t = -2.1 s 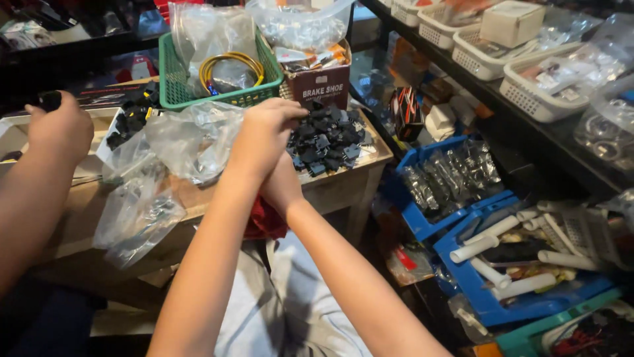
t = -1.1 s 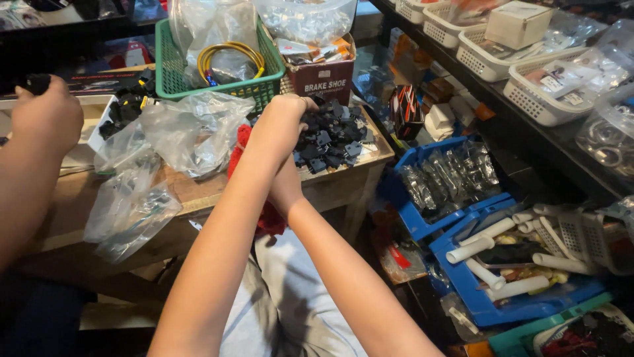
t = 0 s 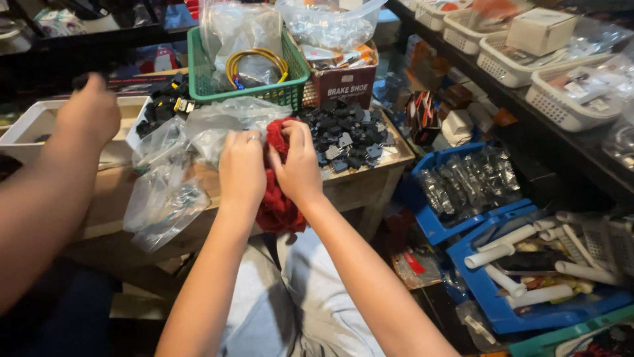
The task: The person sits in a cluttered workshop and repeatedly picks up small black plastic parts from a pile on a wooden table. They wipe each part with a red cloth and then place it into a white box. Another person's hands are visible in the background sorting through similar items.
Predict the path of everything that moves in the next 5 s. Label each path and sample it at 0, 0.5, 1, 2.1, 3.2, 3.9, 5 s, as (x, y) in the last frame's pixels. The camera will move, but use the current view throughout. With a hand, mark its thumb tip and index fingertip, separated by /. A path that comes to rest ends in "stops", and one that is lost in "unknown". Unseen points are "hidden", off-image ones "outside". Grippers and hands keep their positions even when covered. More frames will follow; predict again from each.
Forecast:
small black plastic part: hidden hidden hidden hidden (227, 159) (254, 155) (248, 162)
clear plastic bag: (233, 124) (220, 131) (220, 136) (216, 137) (216, 128) stops
left hand: (256, 144)/(262, 143) (226, 150)/(232, 139) (225, 147)/(234, 151) (227, 150)/(229, 144) (233, 163)/(222, 146) (261, 161)/(262, 136) (263, 156)/(262, 154)
right hand: (271, 143)/(283, 135) (271, 147)/(281, 137) (272, 147)/(281, 139) (263, 152)/(271, 146) (253, 160)/(272, 139) (266, 147)/(265, 128) (268, 153)/(271, 132)

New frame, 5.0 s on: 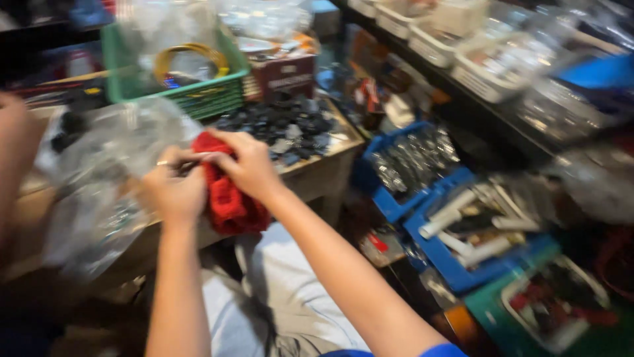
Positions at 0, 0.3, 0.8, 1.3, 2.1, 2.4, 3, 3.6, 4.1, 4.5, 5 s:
red cloth: (228, 190) (246, 194) (247, 193) (243, 193) (239, 192) (235, 192) (233, 196) (232, 188) stops
small black plastic part: (188, 167) hidden hidden hidden (201, 167) (193, 168) (192, 165) (195, 163) (197, 161) (199, 161) (206, 159)
left hand: (205, 158)/(202, 156) (234, 159)/(236, 131) (236, 153)/(237, 148) (228, 153)/(215, 158) (215, 160)/(218, 150) (206, 169)/(210, 155) (216, 164)/(203, 144) (220, 160)/(196, 133) (218, 160)/(198, 135) (224, 166)/(201, 136) (221, 162)/(190, 131)
right hand: (208, 154)/(209, 131) (227, 158)/(229, 144) (233, 159)/(233, 135) (225, 162)/(227, 138) (216, 159)/(221, 149) (208, 160)/(212, 146) (208, 151)/(207, 146) (210, 148)/(208, 138) (221, 151)/(211, 138) (228, 147)/(217, 138) (238, 136)/(222, 127)

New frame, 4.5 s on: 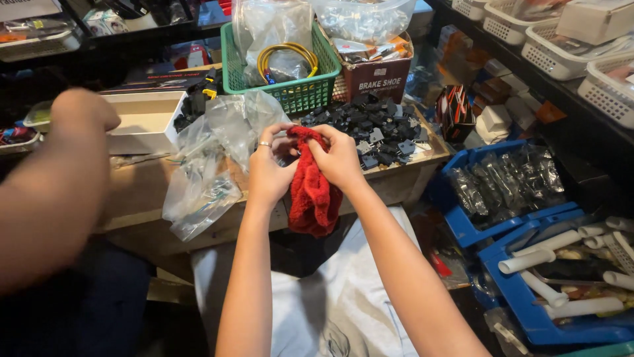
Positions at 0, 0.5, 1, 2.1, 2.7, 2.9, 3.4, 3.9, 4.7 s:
small black plastic part: (286, 151) (292, 150) (289, 142) (290, 151) (285, 143) (289, 143) stops
left hand: (306, 158)/(293, 128) (305, 155)/(284, 122) (298, 148)/(278, 123) (293, 157)/(291, 142) (297, 143)/(288, 134) (298, 148)/(283, 129) (297, 145)/(276, 128) (308, 149)/(293, 124) (293, 148)/(294, 120)
right hand: (312, 141)/(304, 132) (324, 132)/(311, 122) (315, 132)/(309, 125) (309, 139)/(307, 139) (308, 142)/(307, 133) (305, 142)/(304, 129) (309, 135)/(300, 129) (308, 136)/(303, 126) (306, 140)/(305, 127)

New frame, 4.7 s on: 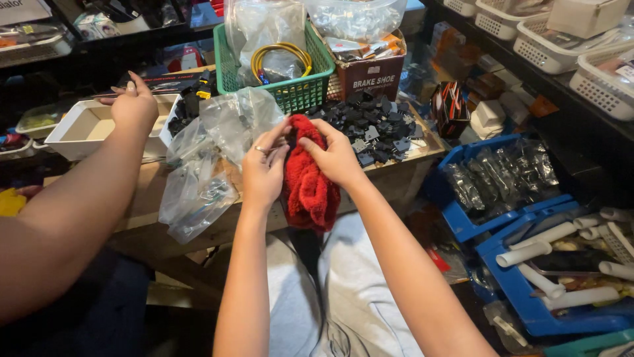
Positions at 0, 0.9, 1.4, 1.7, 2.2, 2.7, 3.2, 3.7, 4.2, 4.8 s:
left hand: (285, 146)/(285, 119) (292, 151)/(281, 119) (296, 147)/(290, 138) (291, 144)/(288, 132) (293, 146)/(289, 121) (297, 148)/(286, 132) (292, 143)/(284, 123) (295, 147)/(288, 122) (285, 140)/(275, 122) (291, 143)/(285, 125)
right hand: (298, 138)/(297, 125) (297, 138)/(301, 136) (300, 134)/(302, 132) (304, 132)/(302, 129) (296, 144)/(298, 135) (301, 136)/(300, 135) (304, 133)/(297, 131) (295, 144)/(299, 132) (295, 152)/(297, 137) (298, 148)/(303, 135)

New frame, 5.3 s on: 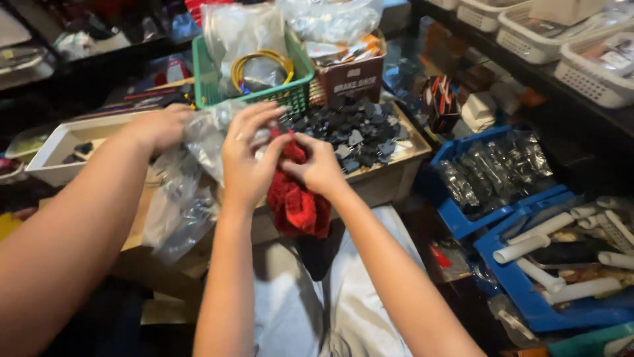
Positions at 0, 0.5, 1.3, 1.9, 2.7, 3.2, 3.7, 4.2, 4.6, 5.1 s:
red cloth: (295, 190) (306, 212) (292, 185) (291, 191) (291, 191) (290, 185) (296, 187) (291, 179) (297, 188) (295, 188)
small black plastic part: hidden hidden hidden hidden hidden (233, 153) (279, 133) (274, 140) hidden hidden
clear plastic bag: (211, 134) (211, 134) (211, 134) (228, 138) (223, 141) (216, 137) stops
left hand: (295, 136)/(283, 113) (350, 109)/(346, 98) (229, 126)/(242, 124) (215, 156)/(218, 143) (244, 168)/(237, 158) (239, 164)/(230, 144) (286, 142)/(272, 123) (281, 155)/(274, 125) (275, 162)/(276, 130) (287, 153)/(281, 144)
right hand: (280, 164)/(281, 145) (288, 168)/(293, 162) (283, 144)/(284, 156) (276, 150)/(279, 162) (277, 149)/(279, 159) (284, 144)/(283, 153) (293, 126)/(287, 148) (296, 135)/(283, 145) (282, 149)/(281, 138) (285, 141)/(280, 145)

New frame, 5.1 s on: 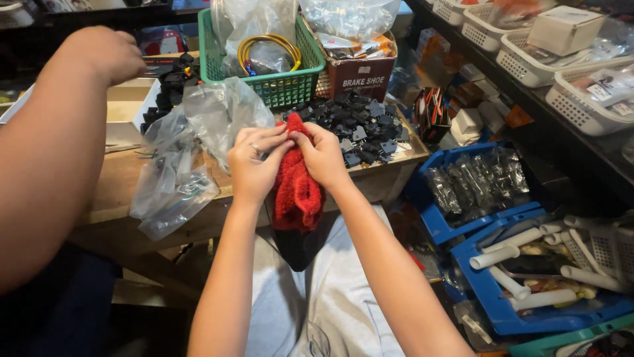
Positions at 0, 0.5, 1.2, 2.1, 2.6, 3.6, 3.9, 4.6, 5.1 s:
small black plastic part: hidden hidden (288, 133) (286, 129) (283, 133) (281, 135) (281, 124) (286, 128) (276, 126)
left hand: (293, 142)/(289, 132) (282, 126)/(272, 135) (292, 142)/(284, 130) (288, 136)/(286, 133) (283, 139)/(268, 112) (284, 142)/(265, 122) (277, 132)/(275, 118) (282, 134)/(280, 126) (266, 126)/(271, 121)
right hand: (292, 129)/(287, 133) (301, 122)/(294, 123) (307, 123)/(306, 120) (302, 127)/(299, 139) (284, 133)/(290, 132) (290, 130)/(290, 131) (293, 128)/(291, 134) (288, 128)/(290, 129) (300, 125)/(295, 137)

